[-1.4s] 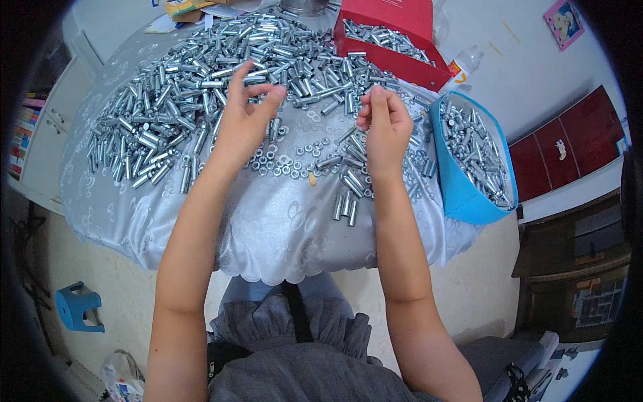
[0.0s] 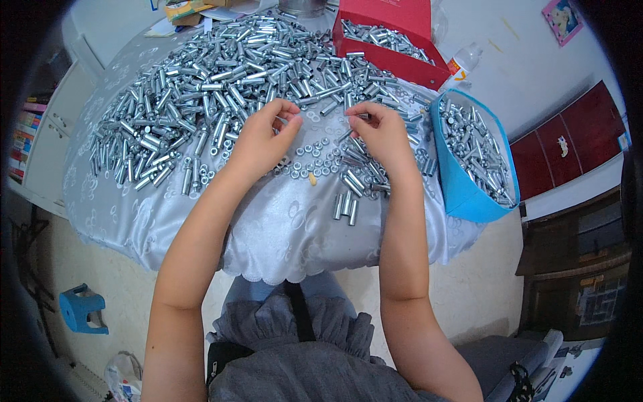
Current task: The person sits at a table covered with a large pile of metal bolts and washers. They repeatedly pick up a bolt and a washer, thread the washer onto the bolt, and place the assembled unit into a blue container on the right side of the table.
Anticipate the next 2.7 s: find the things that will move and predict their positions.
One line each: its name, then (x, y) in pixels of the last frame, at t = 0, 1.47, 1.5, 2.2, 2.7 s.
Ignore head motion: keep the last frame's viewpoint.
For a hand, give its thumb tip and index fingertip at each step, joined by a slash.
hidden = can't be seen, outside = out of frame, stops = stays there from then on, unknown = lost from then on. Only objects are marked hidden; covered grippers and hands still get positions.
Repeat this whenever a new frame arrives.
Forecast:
thin silver bolt: (347, 134) (305, 111) (304, 108) (304, 117) (308, 111)
silver metal sleeve: hidden (340, 99) (340, 99) (324, 124) (334, 113)
left hand: (300, 122)/(296, 115) (290, 103)/(286, 99) (288, 101)/(283, 96) (292, 109)/(292, 94) (295, 110)/(296, 90)
right hand: (355, 120)/(350, 114) (334, 111)/(334, 100) (334, 113)/(335, 102) (318, 131)/(323, 119) (325, 121)/(330, 109)

